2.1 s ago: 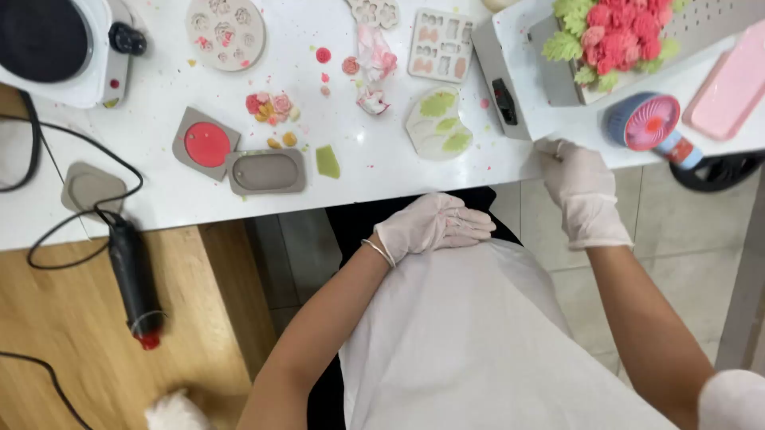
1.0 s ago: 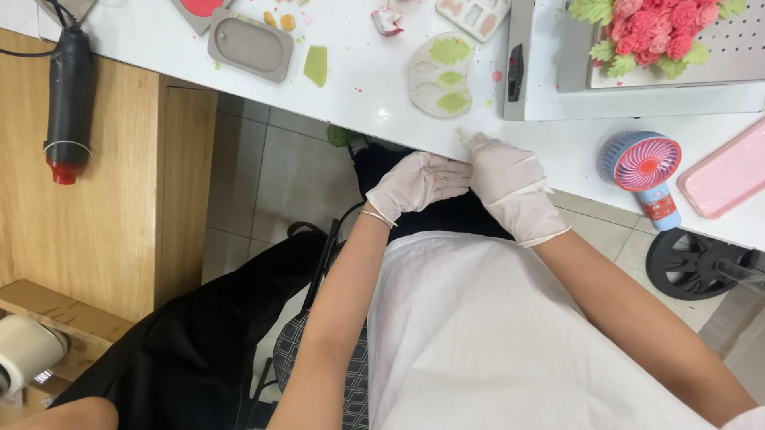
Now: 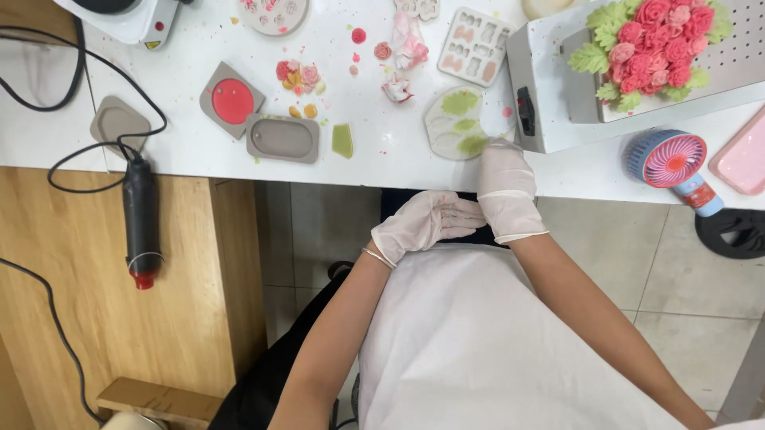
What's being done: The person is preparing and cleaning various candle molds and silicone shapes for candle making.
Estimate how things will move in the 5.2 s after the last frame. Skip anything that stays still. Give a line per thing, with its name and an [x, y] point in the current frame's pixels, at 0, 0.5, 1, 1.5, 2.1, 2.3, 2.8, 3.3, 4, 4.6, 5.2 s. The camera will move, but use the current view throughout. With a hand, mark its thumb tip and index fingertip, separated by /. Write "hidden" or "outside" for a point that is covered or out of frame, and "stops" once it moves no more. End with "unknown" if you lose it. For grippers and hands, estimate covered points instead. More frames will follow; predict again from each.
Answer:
white silicone leaf mold: [457, 123] [457, 123] [457, 123] [457, 123] [457, 123] [457, 123] [457, 123] [457, 123] [442, 161] [430, 197] [362, 193]
yellow-handled craft knife: hidden hidden hidden [472, 182] [391, 127] [382, 119] [439, 137] [509, 186] [483, 148] [483, 159] [483, 159]
large green wax leaf: [460, 103] [460, 103] [460, 103] [460, 103] [460, 103] [460, 103] [460, 103] [460, 103] [431, 142] [399, 155] [361, 171]
medium green wax leaf: [472, 145] [472, 145] [472, 145] [472, 145] [472, 145] [472, 145] [472, 145] [472, 145] [461, 170] hidden hidden
small green wax leaf: [465, 124] [465, 124] [465, 124] [465, 124] [465, 124] [465, 124] [465, 124] [465, 124] [446, 157] hidden hidden
left hand: [451, 196]/[478, 210] [424, 177]/[451, 192] [422, 169]/[447, 181] [425, 135]/[464, 135] [253, 18]/outside outside outside [413, 121]/[402, 71] [442, 168]/[439, 156] [422, 223]/[430, 201] [354, 207]/[356, 157]
right hand: [496, 164]/[495, 158] [493, 141]/[496, 139] [496, 136]/[494, 132] [464, 178]/[472, 168] [375, 130]/[387, 114] [365, 123]/[379, 112] [423, 133]/[442, 127] [499, 190]/[512, 185] [481, 155]/[493, 159] [423, 213]/[409, 167] [358, 201]/[356, 148]

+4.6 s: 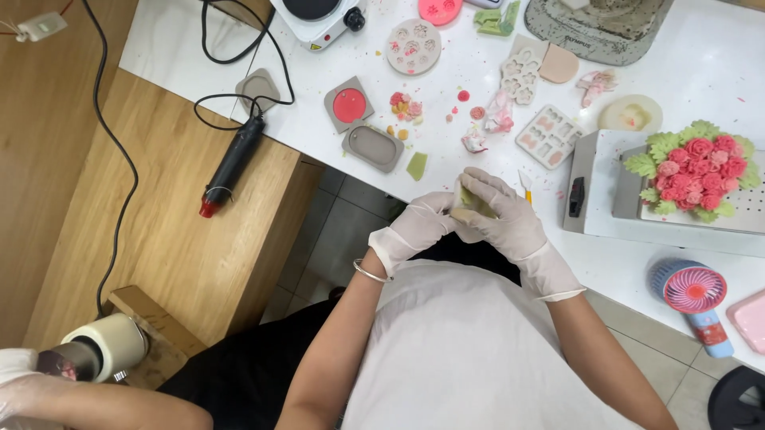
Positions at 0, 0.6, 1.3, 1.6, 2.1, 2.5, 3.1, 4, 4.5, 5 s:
white silicone leaf mold: [471, 209] [420, 180] [337, 125] [330, 110] [328, 52] [334, 34] outside [325, 16] [334, 6] [329, 0]
large green wax leaf: [459, 168] [427, 162] [368, 99] [371, 87] [436, 7] outside outside stops
medium green wax leaf: hidden hidden hidden [341, 129] [340, 65] [354, 35] outside [345, 17] outside outside
small green wax leaf: hidden hidden hidden [332, 108] [330, 43] [335, 23] outside [327, 13] outside outside
left hand: [457, 224]/[470, 211] [415, 184]/[430, 151] [332, 124]/[350, 95] [310, 94]/[338, 78] [311, 21]/[342, 25] [310, 12]/[333, 13] outside [320, 48]/[335, 27] [326, 16]/outside [319, 3]/outside
right hand: [461, 217]/[465, 178] [418, 183]/[433, 144] [367, 102]/[369, 91] [388, 81]/[374, 76] outside/[438, 5] outside [330, 14]/outside [322, 28]/outside outside outside

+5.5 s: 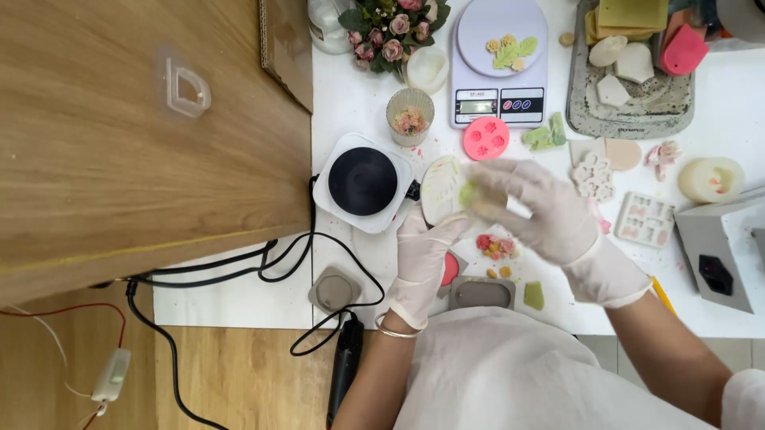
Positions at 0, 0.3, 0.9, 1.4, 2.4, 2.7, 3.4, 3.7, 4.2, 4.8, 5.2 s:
white silicone leaf mold: [452, 191] [464, 229] [469, 246] [429, 242] [445, 255] [439, 261] [459, 324] [438, 373] [451, 387] [582, 327] [595, 322]
yellow-handled craft knife: [661, 294] [661, 294] [661, 294] [661, 294] [661, 294] [661, 294] [661, 294] [661, 294] [661, 294] [669, 321] [637, 326]
small green wax leaf: [467, 193] [483, 233] [506, 236] [527, 43] [510, 38] [510, 38] hidden hidden hidden hidden hidden
bunch of green wax scraps: [544, 134] [544, 134] [544, 134] [544, 134] [528, 140] [554, 101] [513, 59] [513, 59] hidden hidden hidden
left hand: [463, 218]/[455, 201] [476, 255]/[472, 230] [477, 272]/[469, 241] [429, 259]/[419, 232] [441, 272]/[433, 251] [436, 276]/[422, 247] [445, 315]/[443, 297] [419, 370]/[413, 349] [427, 385]/[432, 364] [594, 340]/[568, 292] [608, 335]/[585, 287]
right hand: [478, 213]/[470, 171] [481, 257]/[481, 217] [505, 244]/[495, 221] [528, 34]/[534, 40] [515, 145]/[533, 133] [536, 112]/[552, 92] [458, 208]/[460, 199] [410, 197]/[410, 195] [535, 233]/[536, 217] [668, 333]/[661, 302] [642, 334]/[625, 303]

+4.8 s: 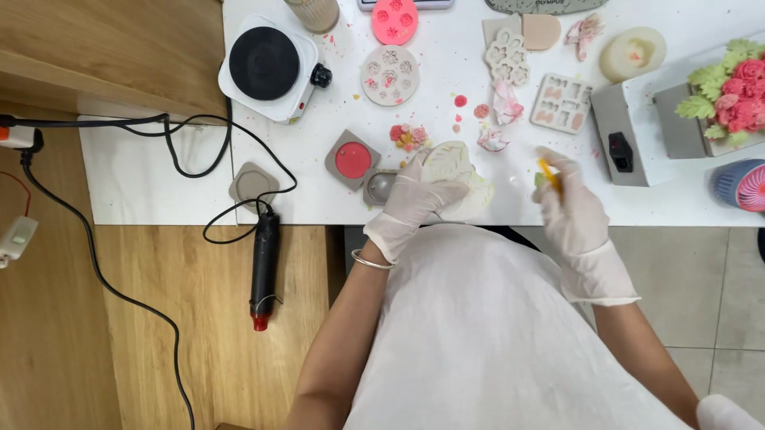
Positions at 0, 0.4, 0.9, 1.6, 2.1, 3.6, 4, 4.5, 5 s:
white silicone leaf mold: [457, 182] [471, 176] [478, 176] [472, 177] [467, 184] [459, 185] [467, 189] [467, 194] [462, 193]
yellow-handled craft knife: [550, 176] [500, 168] [509, 160] [492, 160] [482, 160] [474, 182] [482, 179] [487, 188] [494, 179]
left hand: [462, 188]/[447, 150] [479, 185]/[464, 145] [484, 183]/[472, 148] [480, 182]/[469, 151] [476, 192]/[460, 158] [467, 186]/[460, 164] [471, 190]/[464, 172] [468, 196]/[465, 175] [465, 192]/[457, 171]
right hand: [549, 187]/[545, 159] [507, 178]/[489, 147] [508, 174]/[492, 148] [498, 165]/[481, 147] [486, 166]/[476, 153] [477, 180]/[463, 157] [485, 181]/[471, 160] [487, 192]/[471, 175] [491, 186]/[471, 165]

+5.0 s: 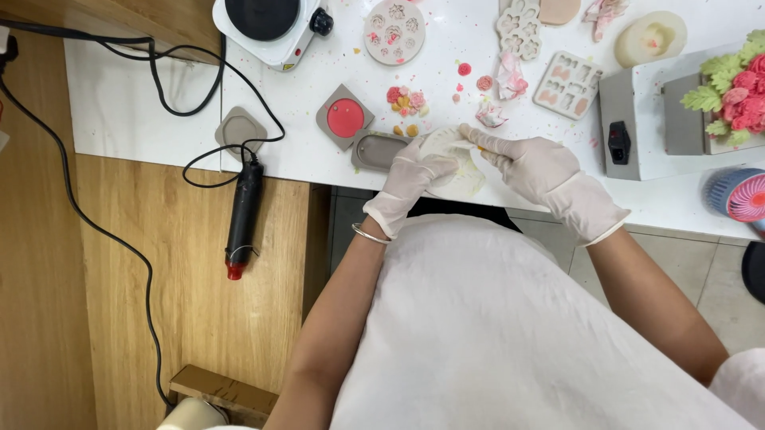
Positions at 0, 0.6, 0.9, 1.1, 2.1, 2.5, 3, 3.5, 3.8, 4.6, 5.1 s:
white silicone leaf mold: [452, 164] [445, 153] [444, 158] [440, 161] [429, 155] [418, 131] [419, 138] [424, 143] [426, 139] [431, 138] [421, 148]
yellow-handled craft knife: [483, 149] [486, 144] [475, 150] [474, 142] [488, 135] [475, 135] [460, 135] [446, 135] hidden hidden hidden
left hand: [454, 163]/[451, 140] [447, 153]/[437, 139] [446, 153]/[432, 131] [444, 154]/[435, 136] [428, 146]/[422, 131] [404, 125]/[406, 108] [406, 129]/[404, 111] [419, 137]/[412, 121] [423, 138]/[421, 116] [425, 135]/[423, 119] [425, 139]/[422, 127]
right hand: [480, 156]/[462, 132] [487, 149]/[480, 125] [478, 157]/[464, 129] [483, 152]/[474, 121] [493, 141]/[484, 118] [464, 165]/[451, 134] [457, 158]/[444, 128] [461, 147]/[449, 122] [462, 162]/[448, 129] [461, 152]/[451, 118] [453, 154]/[442, 124]

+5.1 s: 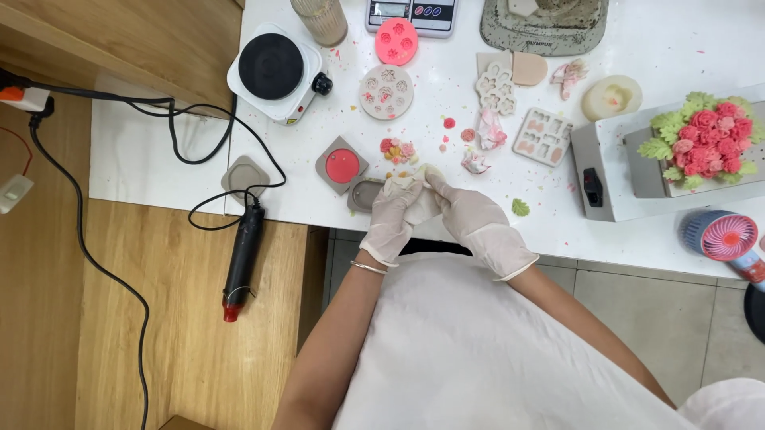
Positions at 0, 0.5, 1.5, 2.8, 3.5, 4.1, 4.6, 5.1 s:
white silicone leaf mold: [414, 193] [417, 183] [415, 185] [408, 204] [402, 210] [399, 206] [387, 213] [307, 199]
yellow-handled craft knife: hidden hidden hidden [455, 160] hidden hidden [478, 193] [477, 203]
left hand: [417, 185]/[414, 174] [417, 177]/[408, 170] [409, 178]/[399, 169] [425, 183]/[430, 176] [418, 189]/[428, 179] [423, 195]/[427, 189] [394, 183]/[405, 190] [317, 188]/[299, 173]
right hand: [441, 198]/[432, 172] [442, 191]/[436, 168] [446, 187]/[436, 159] [439, 178]/[439, 177] [464, 186]/[443, 154] [456, 199]/[420, 164] [476, 199]/[486, 201] [471, 211]/[484, 203]

